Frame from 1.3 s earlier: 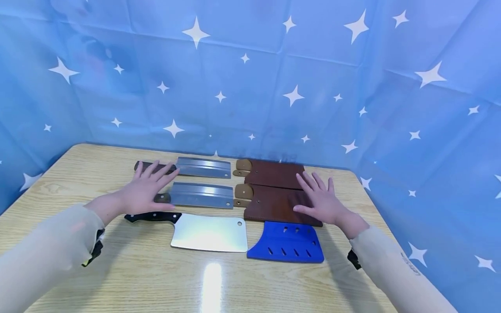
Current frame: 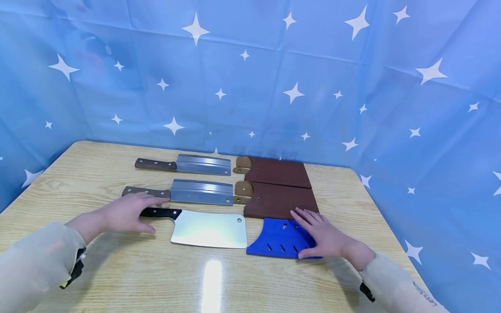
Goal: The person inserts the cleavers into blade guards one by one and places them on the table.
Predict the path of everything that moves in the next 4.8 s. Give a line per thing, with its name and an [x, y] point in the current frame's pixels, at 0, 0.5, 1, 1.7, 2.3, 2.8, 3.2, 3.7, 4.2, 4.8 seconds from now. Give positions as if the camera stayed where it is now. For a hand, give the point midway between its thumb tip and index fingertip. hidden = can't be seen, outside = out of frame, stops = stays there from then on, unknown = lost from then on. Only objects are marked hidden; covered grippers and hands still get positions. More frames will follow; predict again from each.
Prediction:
black-handled cleaver: [189, 225] [188, 225] [186, 225] [185, 224] [196, 202] [198, 202] [198, 203] [198, 203] [202, 203] [202, 205]
blue plastic blade guard: [287, 238] [287, 239] [288, 242] [290, 246] [284, 237] [282, 235] [281, 235] [281, 236] [282, 230] [280, 227]
left hand: [168, 216] [161, 216] [159, 217] [159, 213] [167, 197] [168, 196] [168, 197] [169, 198] [170, 201] [172, 204]
right hand: [300, 234] [301, 240] [304, 246] [306, 247] [304, 238] [302, 235] [302, 237] [301, 237] [302, 232] [301, 229]

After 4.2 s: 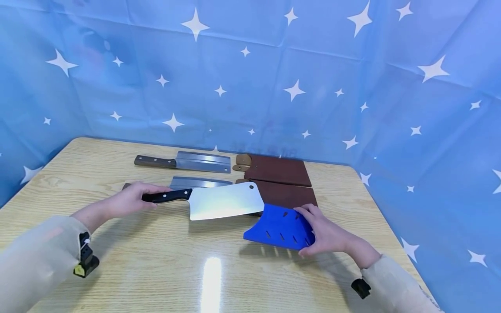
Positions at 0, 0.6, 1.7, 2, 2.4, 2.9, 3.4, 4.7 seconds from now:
black-handled cleaver: [202, 201] [202, 203] [206, 221] [211, 215] [210, 214] [212, 210] [222, 213] [214, 229]
blue plastic blade guard: [283, 228] [281, 225] [279, 230] [272, 225] [271, 223] [267, 220] [251, 222] [245, 239]
left hand: [170, 199] [172, 202] [177, 211] [182, 208] [181, 204] [185, 199] [196, 205] [192, 219]
right hand: [302, 230] [301, 226] [299, 227] [291, 225] [291, 223] [286, 219] [272, 222] [265, 240]

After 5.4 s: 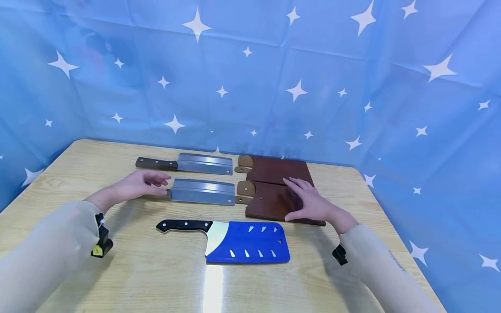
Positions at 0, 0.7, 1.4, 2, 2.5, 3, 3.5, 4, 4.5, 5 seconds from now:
cleaver with light wooden handle: [182, 190] [182, 190] [180, 192] [183, 185] [187, 186] [196, 188] [203, 189] [209, 190] [215, 190] [211, 191]
brown leather blade guard: [280, 202] [280, 202] [279, 205] [281, 204] [280, 201] [274, 199] [269, 197] [265, 196] [261, 194] [256, 192]
left hand: [174, 185] [159, 195] [155, 200] [156, 192] [161, 191] [170, 193] [177, 194] [185, 193] [194, 193] [201, 191]
right hand: [290, 199] [295, 204] [297, 208] [298, 206] [297, 203] [291, 199] [287, 197] [283, 195] [278, 195] [275, 193]

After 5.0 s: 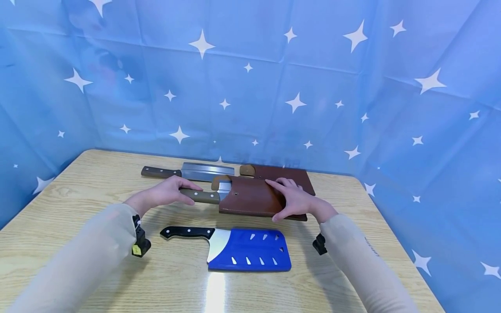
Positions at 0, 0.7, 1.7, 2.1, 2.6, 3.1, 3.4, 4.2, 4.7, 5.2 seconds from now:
cleaver with light wooden handle: [213, 197] [209, 197] [206, 206] stops
brown leather blade guard: [257, 197] [252, 199] [244, 206] [244, 207] stops
left hand: [204, 197] [210, 197] [210, 206] [209, 207] [205, 198] [194, 177] [187, 171] [181, 170] [173, 175] [172, 179]
right hand: [275, 199] [270, 199] [260, 207] [260, 209] [265, 203] [278, 186] [284, 176] [287, 174] [289, 181] [289, 184]

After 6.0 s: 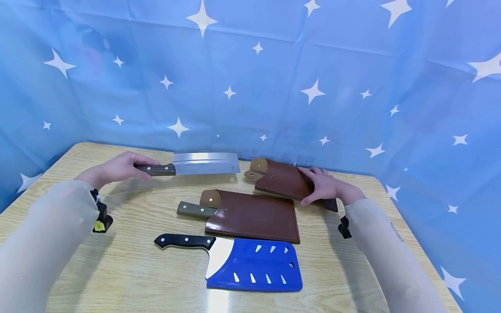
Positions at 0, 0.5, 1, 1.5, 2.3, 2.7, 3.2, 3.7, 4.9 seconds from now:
cleaver with dark wooden handle: [184, 164] [190, 166] [195, 170] [202, 173] [213, 176] [219, 175] [216, 175] [212, 173] [210, 174]
brown leather blade guard: [288, 181] [283, 186] [278, 185] [276, 185] [267, 184] [262, 183] [256, 181] [251, 179] [243, 176]
left hand: [163, 172] [168, 172] [173, 176] [179, 179] [191, 181] [199, 180] [209, 175] [215, 175] [215, 173]
right hand: [306, 184] [300, 187] [296, 185] [292, 185] [284, 183] [279, 182] [275, 180] [269, 178] [259, 177]

